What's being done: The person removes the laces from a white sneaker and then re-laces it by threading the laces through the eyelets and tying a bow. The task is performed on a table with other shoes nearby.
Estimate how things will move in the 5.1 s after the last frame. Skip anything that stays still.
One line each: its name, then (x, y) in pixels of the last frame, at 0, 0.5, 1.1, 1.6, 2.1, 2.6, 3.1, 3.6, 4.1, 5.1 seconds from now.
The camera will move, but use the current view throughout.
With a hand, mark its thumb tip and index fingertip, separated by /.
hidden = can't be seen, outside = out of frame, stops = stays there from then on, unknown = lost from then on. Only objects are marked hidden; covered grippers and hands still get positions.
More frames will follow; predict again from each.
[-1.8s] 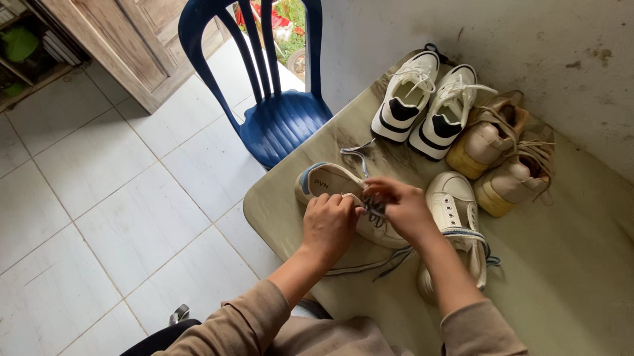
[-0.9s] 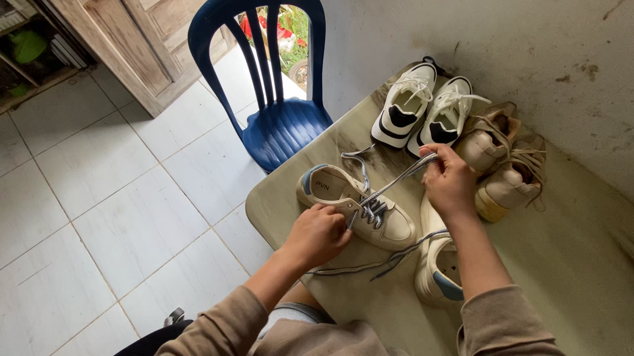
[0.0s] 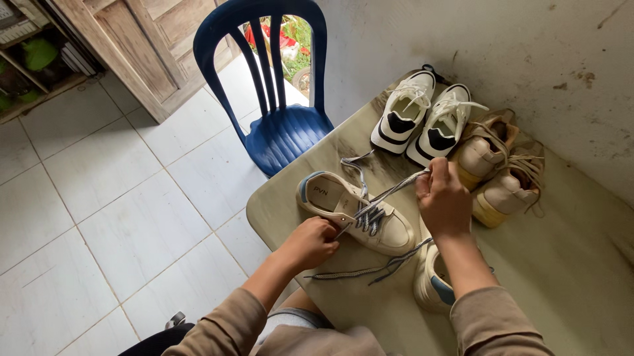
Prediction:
left hand: (337, 243)/(333, 242) (353, 221)/(348, 222) (361, 225)/(345, 230) (349, 224)/(347, 223) (361, 232)/(343, 229) (351, 217)/(347, 221) (333, 230)/(328, 233) (332, 238)/(324, 240) (355, 231)/(342, 237) (371, 208)/(373, 199)
right hand: (421, 175)/(429, 166) (427, 168)/(430, 157) (382, 192)/(395, 181) (388, 204)/(385, 191) (401, 190)/(396, 175) (382, 216)/(388, 184) (385, 217)/(385, 203) (388, 210)/(388, 201) (387, 207)/(386, 199) (400, 171)/(398, 169)

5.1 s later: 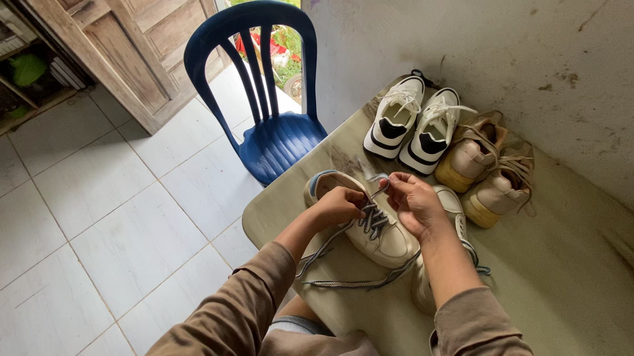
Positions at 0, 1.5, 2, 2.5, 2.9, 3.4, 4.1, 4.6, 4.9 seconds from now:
cream sneaker with blue heel: (364, 220) (359, 216) (359, 216) (359, 216) (359, 216) (355, 211) stops
blue and white striped shoelace: (371, 215) (380, 205) (379, 212) (378, 214) (380, 202) (369, 211) (358, 215) stops
left hand: (366, 214)/(369, 204) (414, 164)/(413, 170) (437, 166)/(434, 169) (445, 146)/(445, 139) (406, 173)/(406, 158) (346, 212)/(347, 202) (346, 210)/(346, 203) (345, 209)/(345, 201) (347, 209)/(339, 205)
right hand: (393, 177)/(392, 174) (447, 124)/(442, 118) (442, 121)/(438, 112) (447, 122)/(446, 119) (549, 89)/(547, 92) (376, 202)/(371, 197) (369, 209)/(354, 199) stops

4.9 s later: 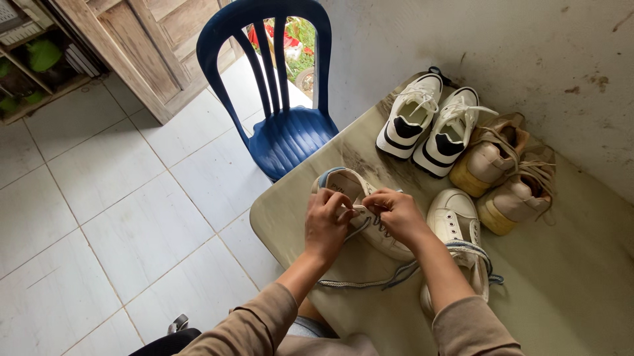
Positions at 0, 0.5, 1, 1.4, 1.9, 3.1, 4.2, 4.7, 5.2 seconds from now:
blue and white striped shoelace: (371, 220) (363, 206) (365, 214) (368, 207) (363, 218) (367, 217) (378, 212) (381, 214) (387, 202)
left hand: (356, 211)/(347, 206) (365, 219)/(352, 221) (323, 240)/(313, 247) (368, 221)/(344, 217) (336, 222)/(340, 239) (360, 212)/(344, 205) (379, 188)/(380, 205) (378, 189)/(379, 198) (379, 183)/(366, 183)
right hand: (377, 210)/(362, 202) (376, 215)/(371, 187) (376, 218)/(376, 212) (375, 216)/(375, 212) (378, 215)/(379, 211) (374, 212)/(382, 193) (363, 231)/(365, 228) (382, 229)/(377, 234) (461, 206)/(443, 222)

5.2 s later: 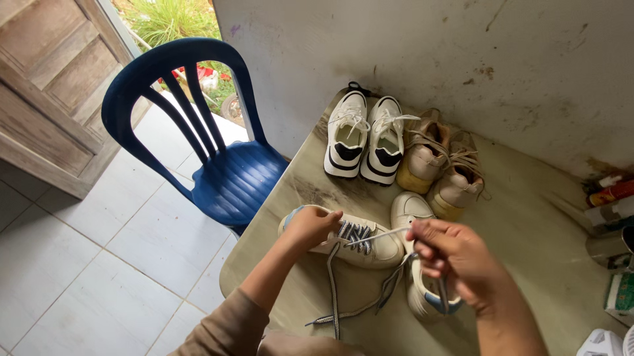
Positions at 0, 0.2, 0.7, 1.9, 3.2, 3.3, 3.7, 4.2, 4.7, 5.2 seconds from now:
blue and white striped shoelace: (359, 236) (375, 231) (366, 228) (336, 238) (345, 230) (348, 232) (352, 235) (344, 233) (345, 235) (343, 230)
left hand: (343, 212)/(331, 212) (391, 236)/(394, 209) (361, 224)/(371, 202) (332, 217)/(328, 213) (316, 181)/(319, 190) (300, 179)/(307, 187) (337, 220)/(348, 218) (307, 180)/(312, 186) (336, 212)/(344, 206) (317, 185)/(319, 192)
right hand: (421, 222)/(411, 240) (431, 208)/(421, 217) (465, 182)/(446, 173) (337, 222)/(341, 229) (361, 234)/(355, 243) (366, 237)/(360, 247) (375, 235)/(369, 228) (353, 254)/(355, 231) (357, 255)/(350, 240) (345, 248)/(346, 241)

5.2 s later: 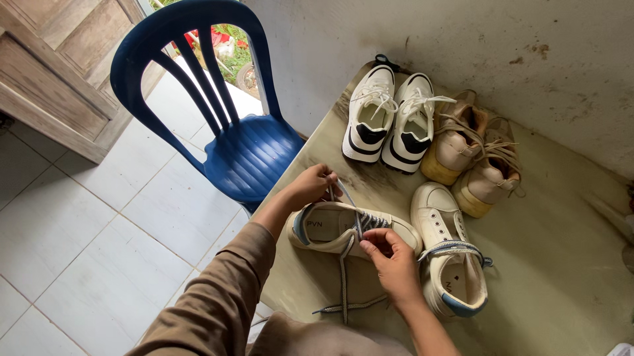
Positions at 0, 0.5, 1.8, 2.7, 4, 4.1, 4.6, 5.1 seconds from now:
cream sneaker with blue heel: (354, 230) (355, 233) (365, 236) stops
blue and white striped shoelace: (361, 223) (361, 223) (369, 211) (368, 214) (370, 206) (372, 206) (374, 198) (375, 200)
left hand: (335, 172)/(337, 179) (341, 220)/(364, 200) (353, 239)/(345, 193) (350, 240)/(339, 223) (366, 151)/(360, 145) (359, 199)/(363, 198) (358, 215)/(359, 176) (373, 210)/(375, 162)
right hand: (362, 244)/(363, 236) (363, 245)/(365, 230) (376, 235)/(375, 229) (411, 225)/(414, 241) (390, 189)/(384, 187) (395, 183)/(388, 182) (399, 174)/(403, 177) (389, 182)/(379, 190)

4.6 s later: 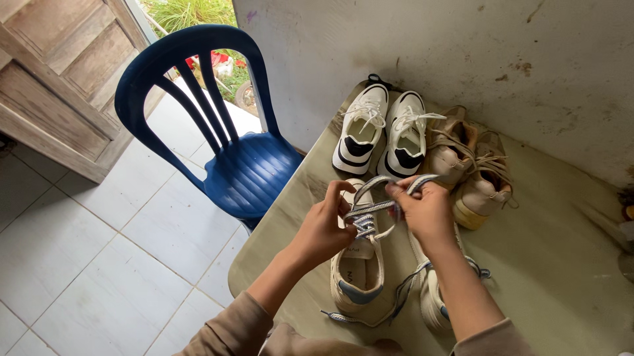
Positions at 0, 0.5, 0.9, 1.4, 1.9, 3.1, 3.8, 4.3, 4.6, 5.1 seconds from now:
blue and white striped shoelace: (367, 211) (367, 213) (361, 230) (360, 230) (359, 229) (369, 219) (364, 222) (363, 222) (363, 222) (361, 227)
left hand: (351, 228)/(351, 191) (365, 223)/(365, 177) (310, 214)/(318, 231) (348, 264)/(338, 232) (332, 241)/(329, 238) (372, 235)/(378, 207) (365, 248)/(369, 245) (363, 250)/(366, 244) (365, 256)/(368, 249) (360, 250)/(364, 240)
right hand: (390, 188)/(394, 190) (380, 196)/(371, 203) (414, 233)/(406, 235) (379, 253)/(379, 234) (392, 242)/(390, 237) (376, 246)/(378, 231) (375, 249)/(378, 224) (377, 248)/(376, 231) (380, 248)/(380, 230) (371, 248)/(371, 232)

